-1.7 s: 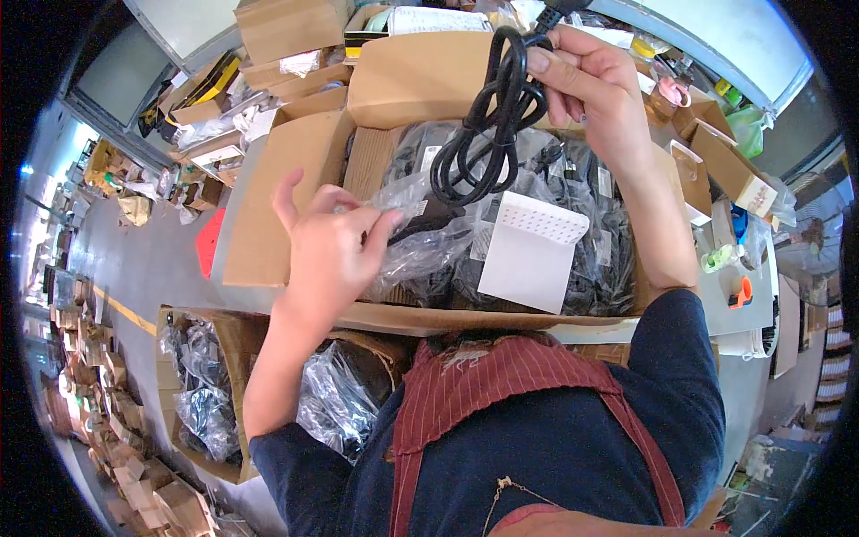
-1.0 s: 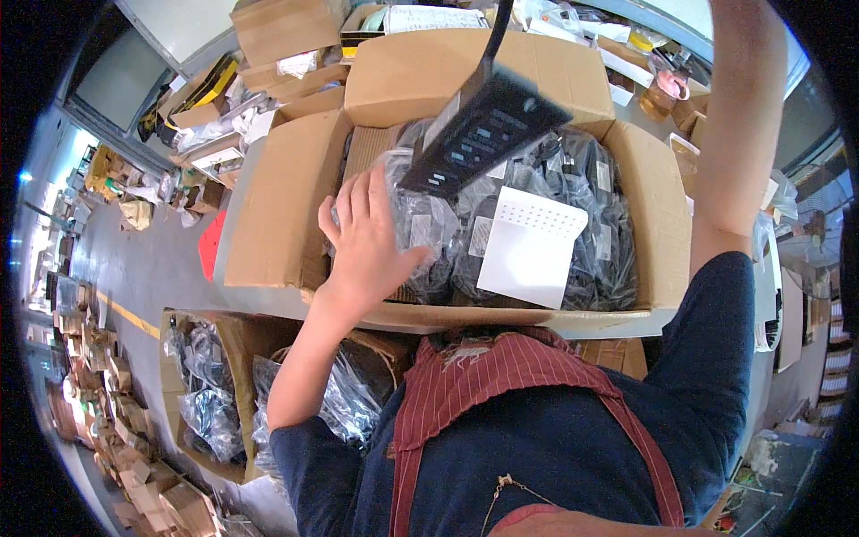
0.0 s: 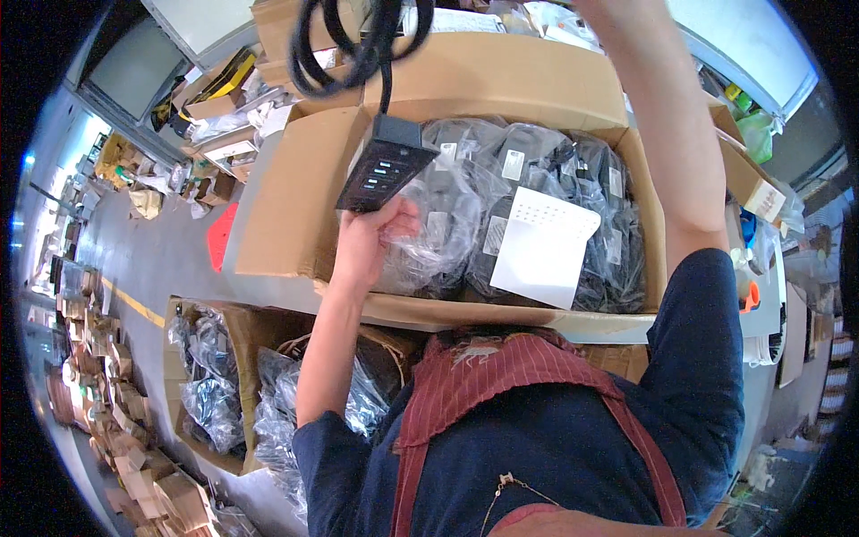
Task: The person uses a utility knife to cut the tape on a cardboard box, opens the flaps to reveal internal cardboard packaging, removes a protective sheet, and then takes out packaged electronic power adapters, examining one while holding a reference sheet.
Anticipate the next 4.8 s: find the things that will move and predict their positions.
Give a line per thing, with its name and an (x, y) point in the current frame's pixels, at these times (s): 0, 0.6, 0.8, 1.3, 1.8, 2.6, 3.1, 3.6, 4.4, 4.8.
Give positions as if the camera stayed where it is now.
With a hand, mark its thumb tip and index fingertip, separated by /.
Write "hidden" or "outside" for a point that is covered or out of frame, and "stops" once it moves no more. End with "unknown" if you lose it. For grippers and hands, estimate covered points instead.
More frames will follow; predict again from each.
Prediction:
black power strip with coiled cord: (387, 164) (392, 208) (417, 209) (431, 189) (447, 171) (394, 178) (392, 179) (346, 226) (341, 238) (355, 235)
clear plastic bag: (429, 228) (392, 249) (405, 261) (385, 248) (373, 241) (373, 241) (333, 234) (319, 234) (336, 218) (348, 223)
left hand: (396, 200)/(404, 194) (376, 242)/(369, 200) (400, 234)/(395, 209) (426, 222)/(413, 213) (422, 204)/(414, 180) (321, 210)/(352, 215) (357, 229)/(322, 197) (384, 209)/(362, 160) (237, 209)/(280, 167) (230, 212)/(276, 172)

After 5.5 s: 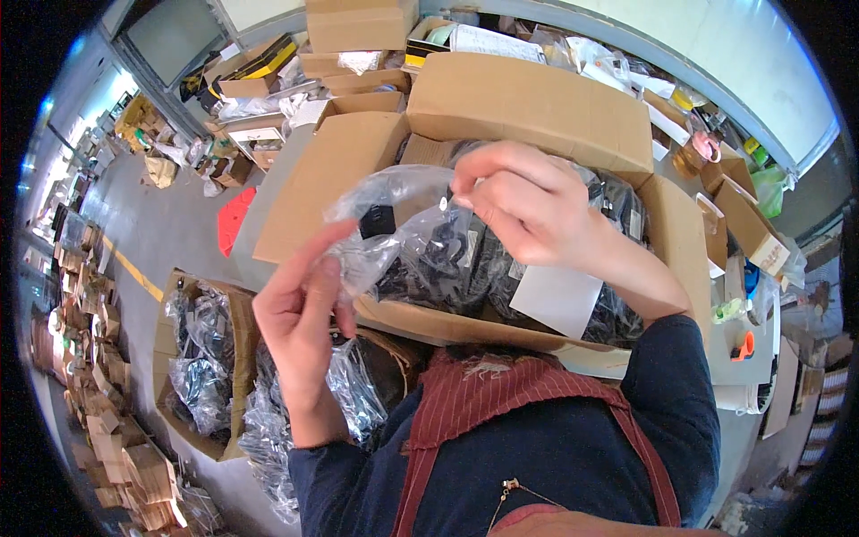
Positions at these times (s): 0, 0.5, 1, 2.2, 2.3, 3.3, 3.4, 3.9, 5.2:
black power strip with coiled cord: (409, 248) (391, 256) (392, 266) (396, 280) (398, 278) (156, 341) (154, 340) (178, 303) hidden
clear plastic bag: (403, 235) (385, 250) (384, 262) (385, 271) (387, 269) (148, 331) (148, 335) (177, 300) hidden
left hand: (329, 262)/(343, 232) (327, 237)/(295, 207) (397, 259)/(397, 242) (360, 250)/(342, 206) (365, 252)/(342, 199) (105, 289)/(86, 285) (123, 310)/(104, 304) (251, 203)/(249, 182) (493, 171)/(496, 149)
right hand: (473, 195)/(480, 199) (464, 239)/(472, 233) (466, 254)/(469, 248) (465, 239)/(478, 240) (465, 238)/(479, 238) (568, 114)/(562, 79) (580, 123)/(573, 89) (550, 159)/(543, 128) (551, 186)/(554, 179)

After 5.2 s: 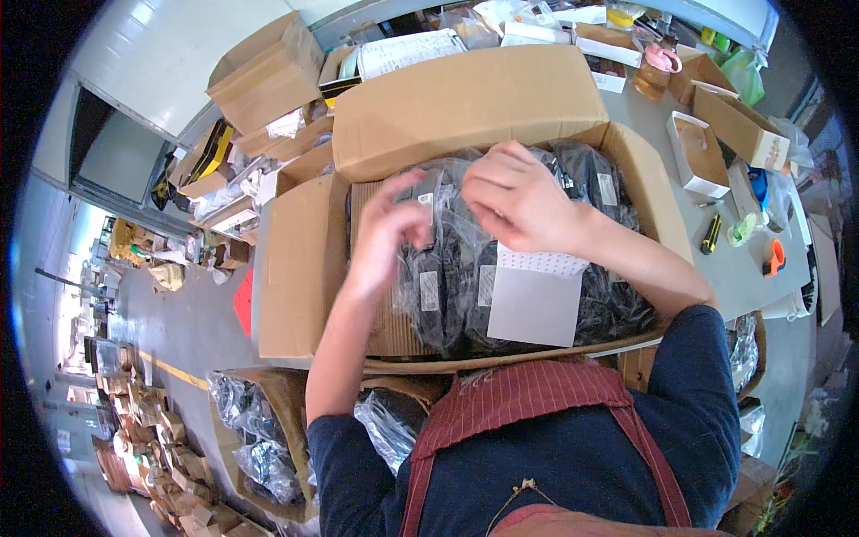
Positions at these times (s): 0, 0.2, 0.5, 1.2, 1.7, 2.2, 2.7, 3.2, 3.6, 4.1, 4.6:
bagged black power strip: (436, 201) (436, 201) (424, 214) (408, 239) (457, 210) (429, 256) (434, 256) (462, 253) (470, 272) stops
left hand: (420, 211)/(421, 181) (385, 186)/(375, 180) (403, 216)/(393, 223) (363, 200)/(366, 182) (391, 219)/(388, 198) (375, 180)/(347, 151) (364, 183)/(362, 188) (441, 209)/(445, 200) (452, 220)/(448, 199) (455, 221)/(453, 202) (457, 225)/(452, 190)
right hand: (480, 207)/(478, 200) (481, 183)/(481, 177) (480, 182)/(482, 175) (479, 128)/(446, 159) (464, 191)/(453, 140) (447, 227)/(445, 143) (466, 225)/(456, 145) (483, 183)/(466, 135) (463, 184)/(460, 170) (463, 191)/(460, 174) (456, 173)/(489, 164)

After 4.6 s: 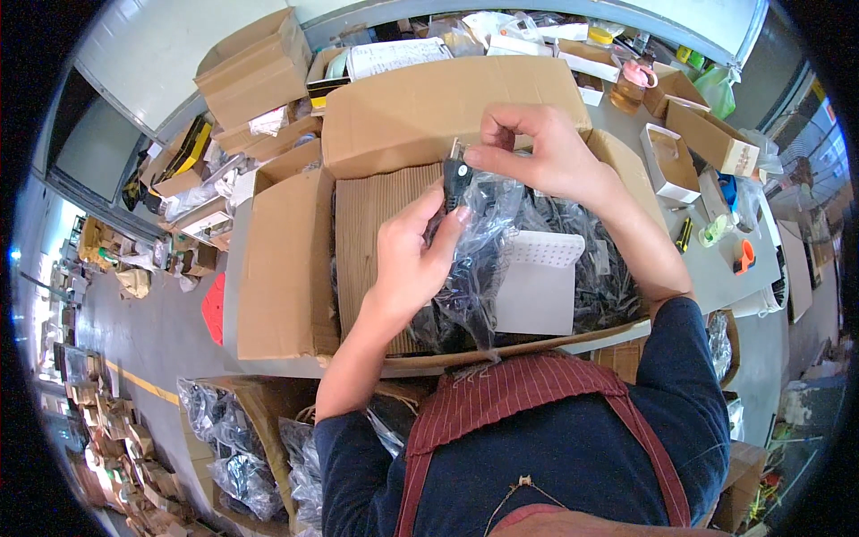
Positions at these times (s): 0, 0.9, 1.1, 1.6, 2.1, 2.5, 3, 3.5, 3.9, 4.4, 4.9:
bagged black power strip: (472, 262) (496, 226) (450, 269) (162, 430) hidden hidden hidden hidden hidden hidden hidden
white sticker sheet: (538, 282) (538, 282) (538, 282) (538, 282) (538, 282) (538, 282) (525, 262) (522, 271) (520, 272) (513, 271) (511, 268)
left hand: (462, 213)/(457, 180) (502, 231)/(462, 208) (426, 248)/(402, 231) (167, 469)/(170, 471) (191, 436)/(199, 435) (392, 257)/(375, 218) (488, 222)/(481, 208) (488, 222)/(480, 221) (487, 219)/(481, 220) (478, 203)/(480, 210) (475, 204)/(478, 210)
right hand: (470, 160)/(498, 155) (543, 149)/(540, 145) (584, 131)/(583, 132) (547, 105)/(547, 111) (530, 215)/(509, 186) (537, 251)/(512, 209) (528, 219)/(508, 194) (508, 207)/(501, 197) (507, 210)/(501, 201) (504, 206)/(497, 200) (514, 186)/(509, 179)

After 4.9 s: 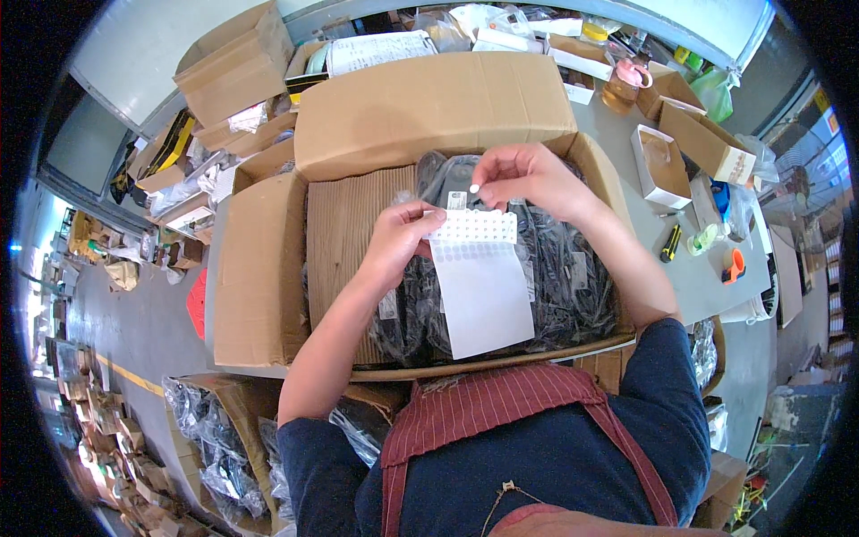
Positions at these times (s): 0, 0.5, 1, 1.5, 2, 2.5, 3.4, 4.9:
bagged black power strip: (452, 191) (452, 191) (452, 191) (452, 191) (452, 191) (448, 204) (375, 274) (433, 250)
white sticker sheet: (481, 282) (488, 286) (484, 287) (492, 287) (552, 289) (562, 307) stops
left hand: (445, 214)/(449, 219) (453, 222)/(455, 228) (453, 220)/(456, 226) (452, 220)/(460, 228) (464, 241)/(482, 232) (425, 208)/(404, 200) (296, 211)/(311, 219) (377, 219)/(391, 208)
right hand: (485, 197)/(479, 189) (488, 213)/(459, 185) (486, 214)/(460, 195) (494, 187)/(479, 162) (509, 151)/(492, 137) (501, 144)/(490, 136) (507, 139)/(492, 128) (522, 126)/(514, 107)

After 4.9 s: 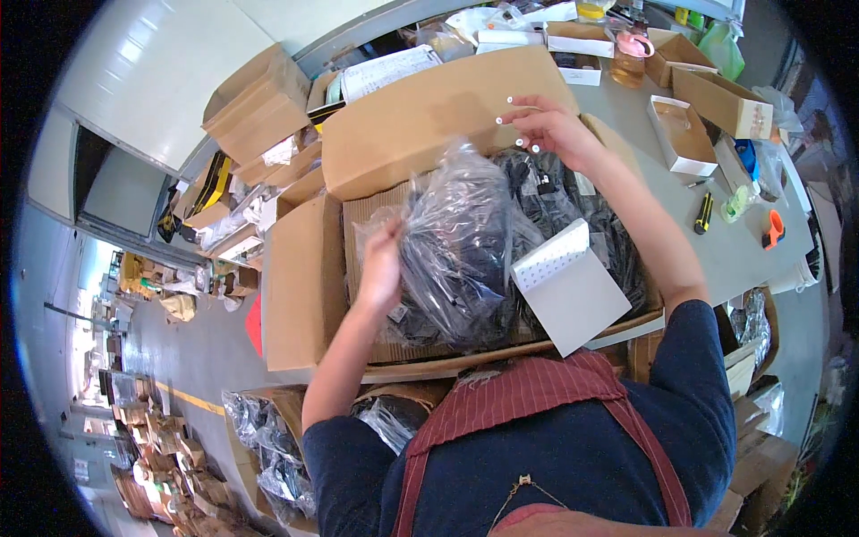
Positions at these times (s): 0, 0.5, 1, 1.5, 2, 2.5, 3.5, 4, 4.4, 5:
bagged black power strip: (456, 248) (443, 264) (486, 261) (512, 268) (522, 275) (531, 272) (499, 284) (466, 292) stops
left hand: (400, 226)/(413, 215) (399, 258)/(396, 232) (452, 246)/(454, 258) (466, 246)/(446, 253) (512, 210)/(506, 193) (540, 211)/(500, 202) (503, 223)/(515, 208) (493, 226)/(496, 230) (490, 225)/(496, 228) (493, 229)/(496, 238)
right hand: (519, 119)/(511, 103) (515, 112)/(511, 102) (521, 108)/(515, 96) (522, 106)/(517, 94) (520, 107)/(515, 96) (518, 109)/(514, 97) (522, 113)/(514, 89) (505, 184)/(488, 141) (499, 186)/(481, 145) (497, 190)/(480, 152)

